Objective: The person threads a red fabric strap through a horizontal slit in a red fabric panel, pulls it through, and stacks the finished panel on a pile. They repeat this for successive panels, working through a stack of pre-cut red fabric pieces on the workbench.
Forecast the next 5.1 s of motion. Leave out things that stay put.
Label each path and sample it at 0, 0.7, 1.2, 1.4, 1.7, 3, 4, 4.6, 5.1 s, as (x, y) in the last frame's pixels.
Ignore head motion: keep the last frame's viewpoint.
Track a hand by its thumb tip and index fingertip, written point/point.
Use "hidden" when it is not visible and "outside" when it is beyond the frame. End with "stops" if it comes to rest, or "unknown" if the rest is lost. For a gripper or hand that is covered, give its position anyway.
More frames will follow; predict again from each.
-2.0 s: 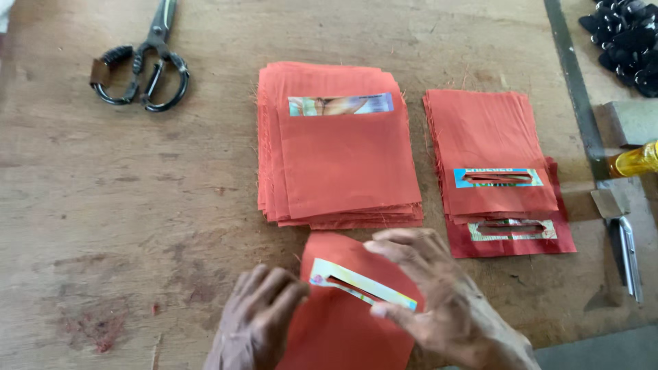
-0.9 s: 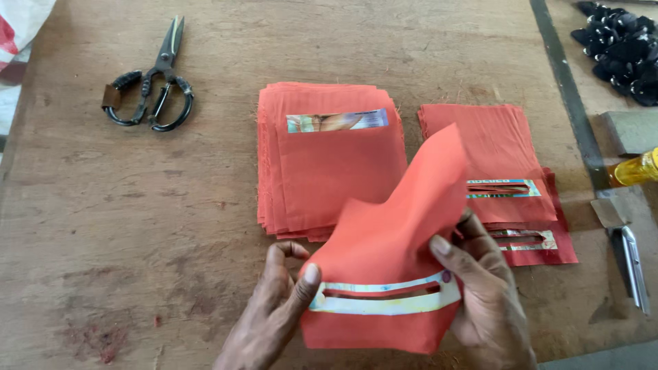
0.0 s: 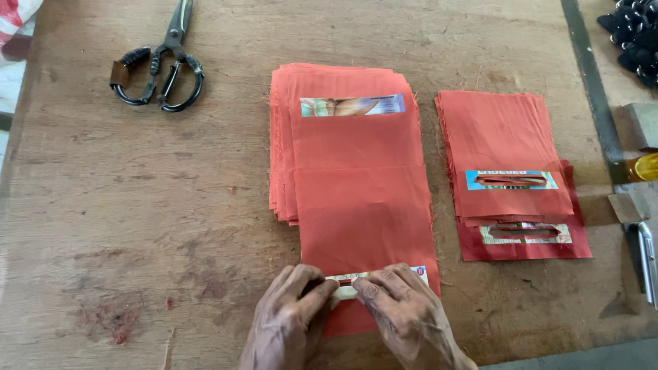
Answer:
left hand: (331, 302)/(334, 283) (334, 298)/(335, 285) (318, 310)/(335, 289) (315, 311)/(335, 288) (318, 310)/(335, 292) (323, 316)/(339, 292) (332, 335)/(343, 288) (331, 327)/(345, 289) (333, 331)/(351, 291)
right hand: (364, 297)/(359, 281) (358, 299)/(354, 282) (368, 311)/(352, 287) (369, 318)/(351, 288) (369, 319)/(351, 288) (371, 319)/(350, 286) (389, 320)/(370, 290) (398, 325)/(379, 292) (408, 326)/(386, 293)

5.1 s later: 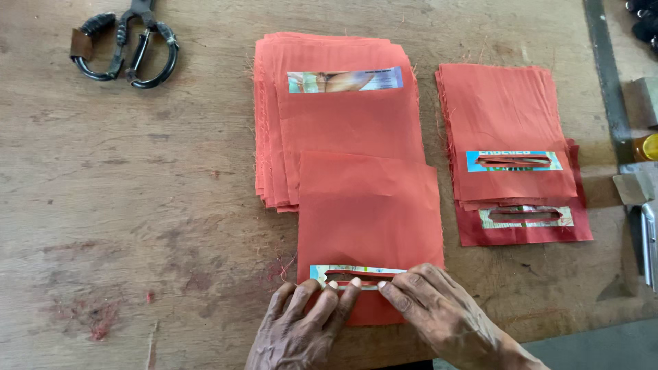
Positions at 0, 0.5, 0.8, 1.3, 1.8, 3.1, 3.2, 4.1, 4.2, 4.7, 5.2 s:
red fabric panel with pale slotted strip: (370, 237) (366, 238) (368, 238) (364, 238) (361, 238) (379, 242) (377, 241) (372, 239) (373, 238) (357, 239) (352, 236)
left hand: (333, 320)/(351, 280) (337, 320)/(359, 282) (352, 320)/(363, 286) (361, 325)/(360, 280) (344, 315)/(352, 277) (335, 287)/(311, 268) (335, 285)/(315, 271) (324, 287)/(319, 272) (321, 283)/(325, 270) (301, 281)/(302, 271) (287, 273)/(289, 254)
right hand: (410, 315)/(388, 282) (411, 319)/(388, 281) (409, 318)/(388, 279) (415, 316)/(393, 279) (425, 316)/(407, 281) (377, 283)/(389, 276) (392, 282)/(404, 272) (437, 274)/(434, 265) (435, 278)/(447, 260) (408, 285)/(419, 236) (400, 282)/(410, 232)

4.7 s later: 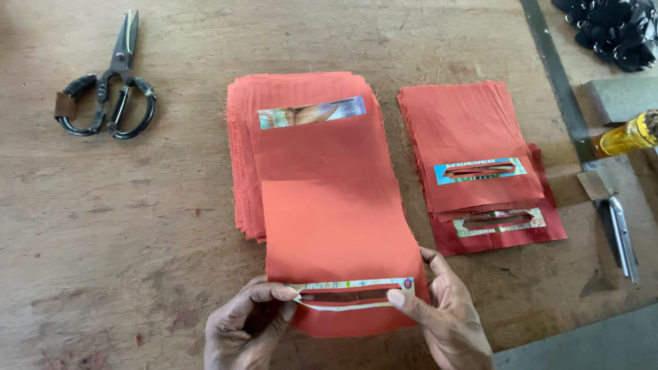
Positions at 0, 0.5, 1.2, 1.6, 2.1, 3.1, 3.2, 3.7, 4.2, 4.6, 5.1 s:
red fabric panel with pale slotted strip: (342, 258) (337, 255) (338, 252) (349, 248) (350, 255) (336, 248) (335, 250) (307, 251) (286, 248) (283, 261) (280, 264)
left hand: (292, 305)/(291, 295) (277, 298)/(278, 279) (279, 296)/(279, 276) (301, 290)/(302, 271) (304, 293)/(286, 292) (287, 296)/(271, 293) (283, 298)/(270, 297) (281, 309)/(276, 279) (308, 274)/(297, 254) (333, 291)/(319, 259) (318, 273)/(311, 250)
right hand: (394, 298)/(403, 249) (387, 296)/(394, 245) (396, 294)/(391, 247) (415, 287)/(407, 239) (429, 282)/(419, 257) (381, 282)/(402, 230) (382, 275)/(414, 227) (379, 275)/(402, 235) (372, 272)/(411, 244) (349, 280)/(380, 255) (345, 278)/(367, 250)

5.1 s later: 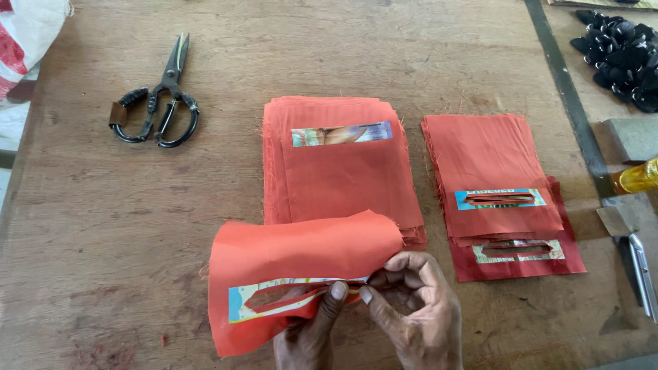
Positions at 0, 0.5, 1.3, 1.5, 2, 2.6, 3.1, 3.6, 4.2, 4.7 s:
red fabric panel with pale slotted strip: (303, 272) (298, 269) (309, 254) (309, 249) (316, 253) (360, 263) (371, 269) (374, 264) (398, 291) (617, 129)
left hand: (340, 284)/(333, 261) (334, 286)/(324, 262) (335, 285)/(315, 258) (333, 288)/(312, 259) (343, 293)/(330, 267) (344, 296)/(337, 274) (330, 289)/(330, 280) (328, 287)/(310, 257) (322, 331)/(324, 264) (495, 235)/(511, 112)
right hand: (366, 291)/(388, 265) (366, 294)/(382, 246) (368, 287)/(366, 246) (374, 289)/(368, 252) (363, 294)/(366, 262) (398, 309)/(400, 276) (425, 306)/(422, 274) (428, 302)/(423, 270) (478, 296)/(490, 260) outside

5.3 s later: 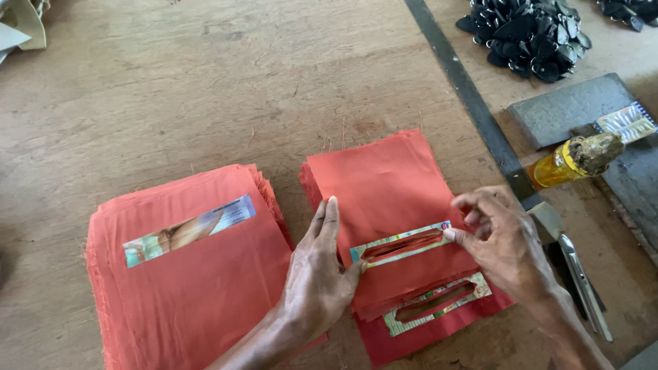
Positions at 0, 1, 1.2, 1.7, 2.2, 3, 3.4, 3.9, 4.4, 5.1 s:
red fabric panel with brown and purple strip: (206, 283) (206, 283) (206, 283) (206, 283) (206, 283) (197, 269) (197, 269) (149, 260) outside outside
left hand: (364, 259)/(328, 192) (298, 298)/(289, 283) (294, 289)/(292, 281) (298, 281)/(291, 280) (308, 288)/(292, 275) (292, 270)/(293, 268) (285, 264)/(287, 255) (122, 211)/(124, 210) outside outside/(215, 361)
right hand: (448, 234)/(455, 206) (383, 323)/(374, 313) (359, 327)/(350, 318) (350, 335)/(343, 323) (347, 297)/(345, 254) (347, 283)/(341, 244) (329, 284)/(319, 249) (312, 299)/(291, 266) (329, 319)/(272, 319) (377, 359)/(371, 313)

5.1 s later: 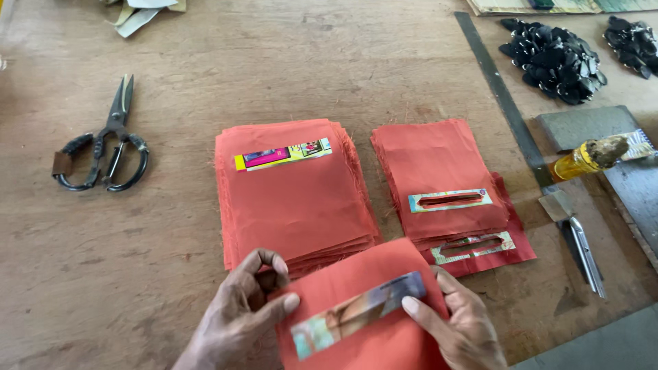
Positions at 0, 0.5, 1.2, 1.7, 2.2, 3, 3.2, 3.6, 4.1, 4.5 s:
red fabric panel with brown and purple strip: (370, 334) (334, 329) (342, 339) stops
left hand: (291, 302)/(282, 279) (303, 307)/(306, 275) (293, 309)/(293, 288) (309, 318)/(306, 307) (292, 327)/(306, 312) (286, 331)/(304, 312) (298, 306)/(298, 299) (307, 312)/(297, 309) (310, 314)/(300, 308) (303, 312)/(298, 307)
right hand: (411, 303)/(407, 270) (376, 305)/(373, 297) (333, 315)/(325, 306) (333, 314)/(320, 304) (343, 324)/(320, 311) (345, 334)/(321, 310) stops

